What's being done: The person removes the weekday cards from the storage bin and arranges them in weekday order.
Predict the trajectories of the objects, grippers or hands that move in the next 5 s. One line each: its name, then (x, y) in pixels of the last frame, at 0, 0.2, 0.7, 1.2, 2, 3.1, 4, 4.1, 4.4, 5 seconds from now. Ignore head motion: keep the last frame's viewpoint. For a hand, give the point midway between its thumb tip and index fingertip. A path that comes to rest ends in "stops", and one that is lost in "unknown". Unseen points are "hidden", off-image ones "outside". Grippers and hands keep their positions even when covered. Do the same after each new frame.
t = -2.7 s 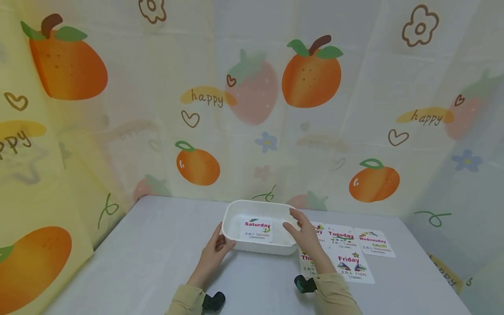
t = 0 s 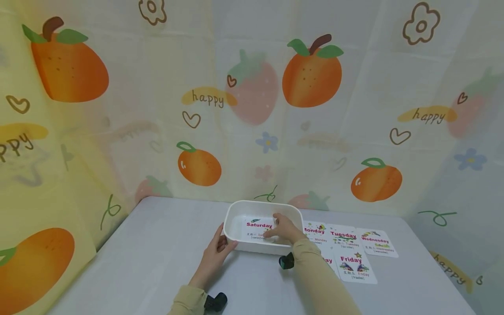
Saturday card: (259, 228) (259, 228) (259, 228) (259, 230) (261, 228) (266, 221) (286, 225) (291, 228) (314, 239) (354, 259)
right hand: (264, 224) (263, 226) (263, 226) (263, 228) (264, 227) (272, 214) (293, 217) (299, 220) (321, 231) (361, 249)

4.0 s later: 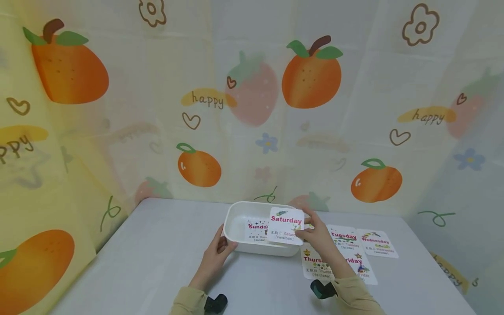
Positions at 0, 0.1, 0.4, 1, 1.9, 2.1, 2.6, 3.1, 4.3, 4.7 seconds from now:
Saturday card: (286, 226) (291, 229) (314, 240) (354, 260) (393, 270) (394, 272) (392, 271) stops
right hand: (293, 218) (299, 221) (321, 232) (361, 250) (401, 266) (402, 268) (400, 268) (401, 270) (401, 265) (388, 244)

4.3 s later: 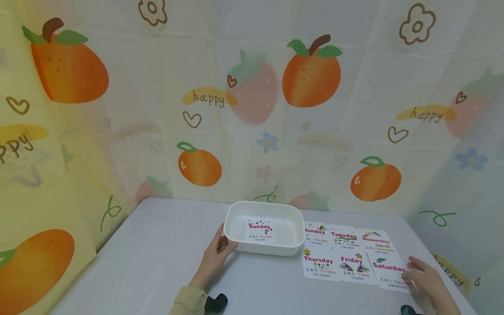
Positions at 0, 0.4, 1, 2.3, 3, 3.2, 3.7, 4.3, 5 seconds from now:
right hand: (402, 265) (389, 243) (349, 216) (276, 214) (265, 221) (264, 222) (263, 226) (263, 227) (263, 230)

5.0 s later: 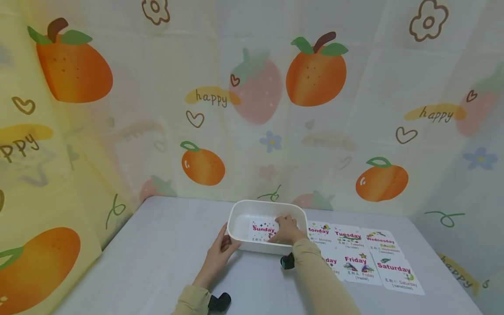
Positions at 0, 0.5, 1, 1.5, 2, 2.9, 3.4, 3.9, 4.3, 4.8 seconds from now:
Sunday card: (264, 231) (267, 226) (269, 222) (272, 218) (282, 223) (311, 274) (324, 295) (327, 302) (329, 302) (331, 300)
right hand: (267, 230) (271, 222) (274, 213) (279, 210) (290, 215) (315, 259) (327, 279) (331, 291) stops

